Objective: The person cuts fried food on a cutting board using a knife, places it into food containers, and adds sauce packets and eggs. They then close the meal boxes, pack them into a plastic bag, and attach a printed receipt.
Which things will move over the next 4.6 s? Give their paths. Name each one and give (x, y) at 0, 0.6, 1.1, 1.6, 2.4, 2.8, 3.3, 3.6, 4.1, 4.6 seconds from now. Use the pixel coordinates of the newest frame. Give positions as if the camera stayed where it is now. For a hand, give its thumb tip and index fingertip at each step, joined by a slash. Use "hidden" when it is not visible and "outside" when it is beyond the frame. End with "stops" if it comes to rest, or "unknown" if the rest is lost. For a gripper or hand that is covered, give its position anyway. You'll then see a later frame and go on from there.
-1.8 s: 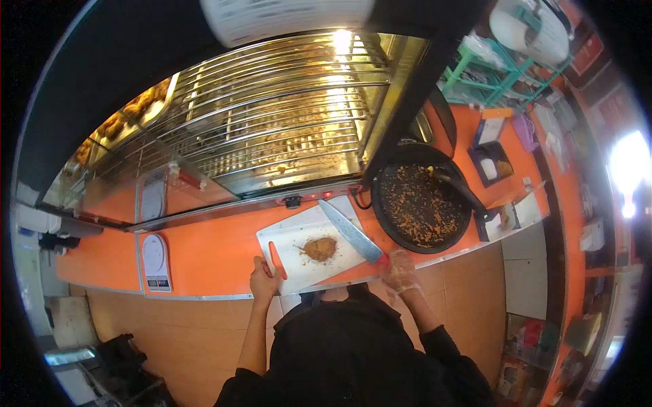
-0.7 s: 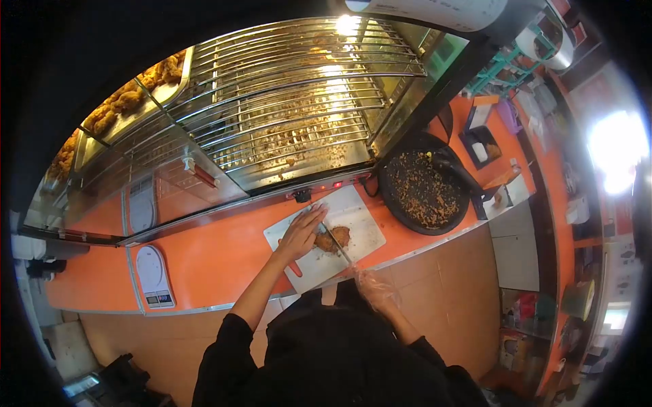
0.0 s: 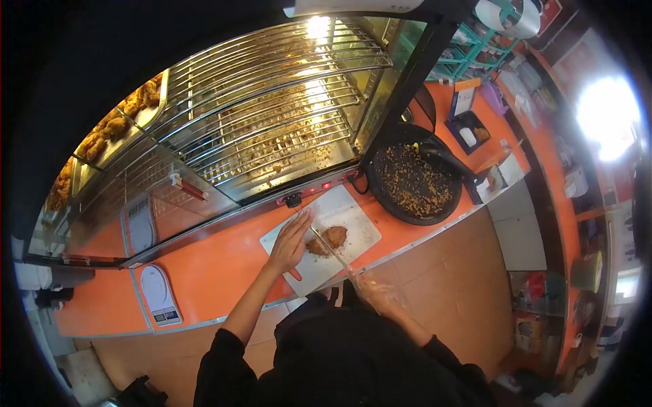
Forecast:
red-handled knife: (334, 253) (339, 252) (345, 247) (348, 244) (371, 215) (378, 220) stops
fried cutlet: (328, 241) (328, 241) (328, 241) (328, 241) (328, 241) (325, 239) (352, 199) (436, 157) (536, 141) (514, 157)
left hand: (300, 240)/(311, 214) (305, 245)/(315, 221) (316, 233)/(326, 212) (327, 228)/(335, 208) (282, 285)/(277, 268) (275, 293)/(271, 280) (315, 265)/(311, 257) (393, 234)/(386, 230) (414, 219)/(406, 218) (514, 187)/(512, 184)
right hand: (352, 266)/(356, 285) (357, 271)/(366, 289) (363, 265)/(371, 285) (366, 262)/(372, 269) (376, 231)/(387, 217) (311, 255)/(308, 239) (348, 200)/(349, 200) (440, 151)/(437, 156) (547, 133)/(541, 131) (515, 151)/(513, 153)

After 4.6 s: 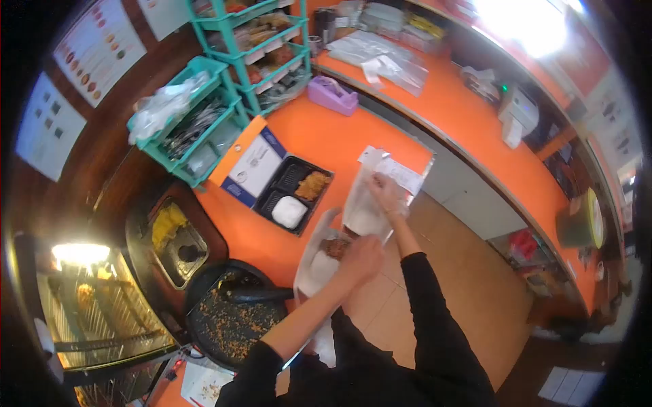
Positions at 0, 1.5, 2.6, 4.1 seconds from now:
white cutting board: (207, 386) (209, 386) (231, 365) (226, 402)
red-handled knife: (229, 370) (229, 370) outside (274, 353)
left hand: (379, 254)/(375, 248) outside outside/(221, 405) outside
right hand: (369, 180)/(373, 179) (224, 366)/(222, 363) outside (293, 363)/(300, 370)

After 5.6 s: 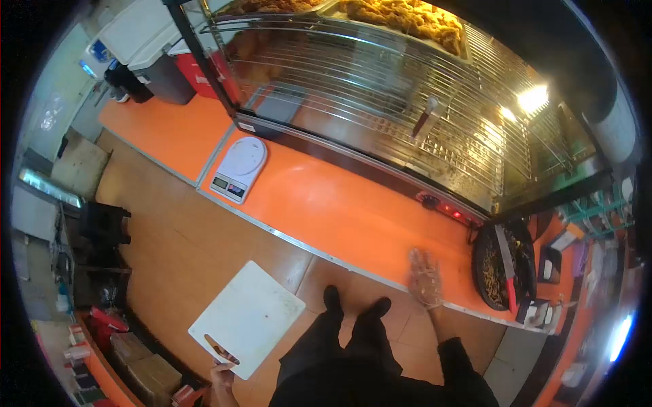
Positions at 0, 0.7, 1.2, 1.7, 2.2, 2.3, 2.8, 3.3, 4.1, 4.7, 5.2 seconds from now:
white cutting board: (247, 318) (268, 340) (269, 327) (308, 317) (349, 325) (359, 325) (395, 324) (394, 325) (390, 326) (394, 322) (393, 320)
left hand: (231, 364)/(219, 349) (251, 371)/(241, 358) (255, 359)/(248, 344) (276, 348)/(275, 332) (308, 345)/(313, 330) (318, 341)/(323, 327) (357, 329)/(361, 319) (355, 332)/(358, 322) (353, 337)/(354, 328) (355, 326)/(358, 316) (355, 318)/(359, 309)
right hand: (414, 274)/(414, 254) (254, 212)/(253, 192) (272, 172)/(280, 154) (391, 200)/(405, 196) (451, 281)/(462, 272) (471, 305)/(477, 303) (467, 300)/(477, 293) (458, 263)/(471, 255) (457, 246)/(466, 241) (450, 242)/(456, 226) (445, 257)/(441, 242)

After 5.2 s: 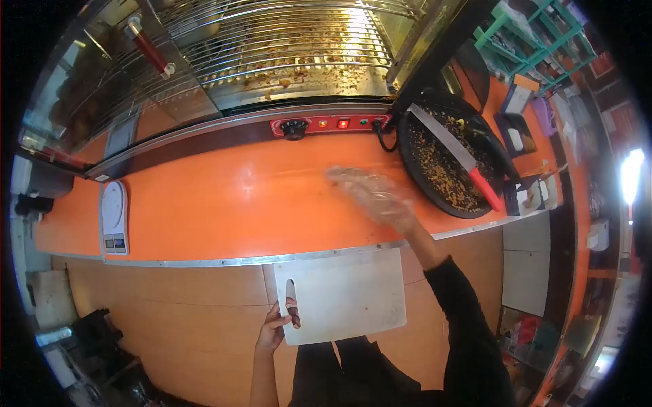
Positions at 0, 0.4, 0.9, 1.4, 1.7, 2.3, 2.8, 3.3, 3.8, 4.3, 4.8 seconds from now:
white cutting board: (341, 295) (340, 296) (331, 296) (324, 299) (323, 299) (385, 213) (433, 184) (418, 192) (336, 235) (315, 206) (312, 204)
red-handled knife: (459, 155) (459, 155) (459, 155) (459, 155) (459, 155) (457, 160) (423, 222) (453, 200) (477, 287) (470, 176) (456, 155)
left hand: (290, 316)/(293, 302) (285, 309)/(289, 298) (271, 310)/(280, 300) (266, 312)/(274, 301) (261, 317)/(269, 304) (322, 263)/(317, 234) (426, 234)/(408, 212) (396, 264)/(383, 229) (271, 301)/(263, 267) (253, 242)/(247, 226) (209, 170)/(205, 159)
right hand: (349, 190)/(335, 172) (384, 218)/(342, 195) (310, 193)/(305, 171) (300, 254)/(286, 241) (374, 246)/(363, 226) (474, 184)/(479, 177) (462, 270)/(459, 270) (473, 253)/(469, 261) (494, 305)/(477, 321) (491, 199)/(494, 213) (492, 168)/(491, 155)

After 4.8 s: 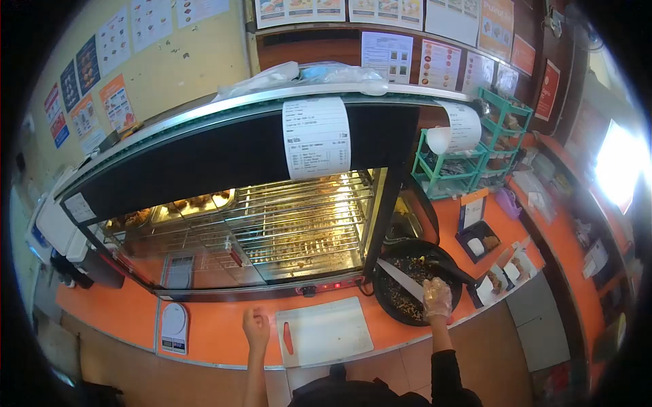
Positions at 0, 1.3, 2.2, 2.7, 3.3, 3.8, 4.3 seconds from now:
printed receipt: (317, 137) (317, 137) (317, 137) (317, 137) (487, 234) (469, 228) (457, 254)
left hand: (264, 314)/(261, 308) (338, 278)/(341, 272) (329, 250)/(322, 249) (329, 223)/(307, 211) (494, 251)/(496, 231) (477, 241)/(475, 220) (471, 268)/(457, 246)
right hand: (431, 290)/(430, 281) (346, 307)/(342, 286) (367, 237)/(375, 208) (406, 250)/(403, 230) (541, 287)/(533, 287) (532, 220)/(529, 221) (488, 226)/(487, 226)

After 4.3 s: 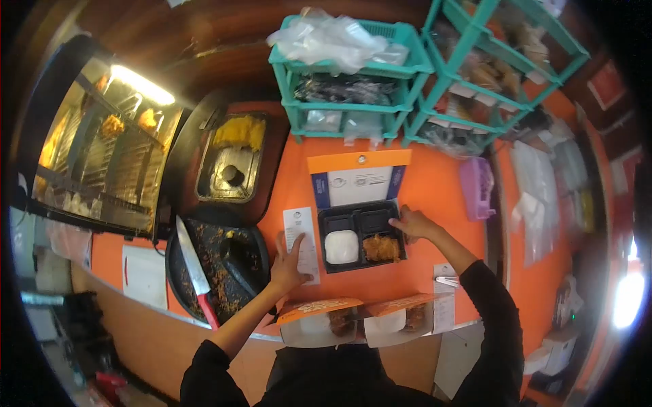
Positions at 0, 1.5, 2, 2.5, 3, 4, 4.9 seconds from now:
printed receipt: (301, 245) (315, 230) stops
black meal box with orange and blue lid: (361, 222) (354, 182) stops
clear packet of green seasoning: hidden hidden hidden (466, 149) (444, 177) (477, 95) (388, 132)
clear packet of brown sauce: hidden hidden hidden hidden hidden (533, 105) (390, 136)
left hand: (308, 281)/(300, 236) (313, 252)/(305, 216) (300, 222)/(303, 213) (303, 210)/(308, 204) (454, 186)/(450, 180) (476, 103)/(478, 85) (371, 113)/(387, 114)
right hand: (391, 222)/(401, 216) (413, 190)/(417, 190) (453, 141)/(460, 138) (464, 141)/(467, 138) (456, 198)/(456, 195) (543, 92)/(540, 89) (545, 39)/(542, 39)

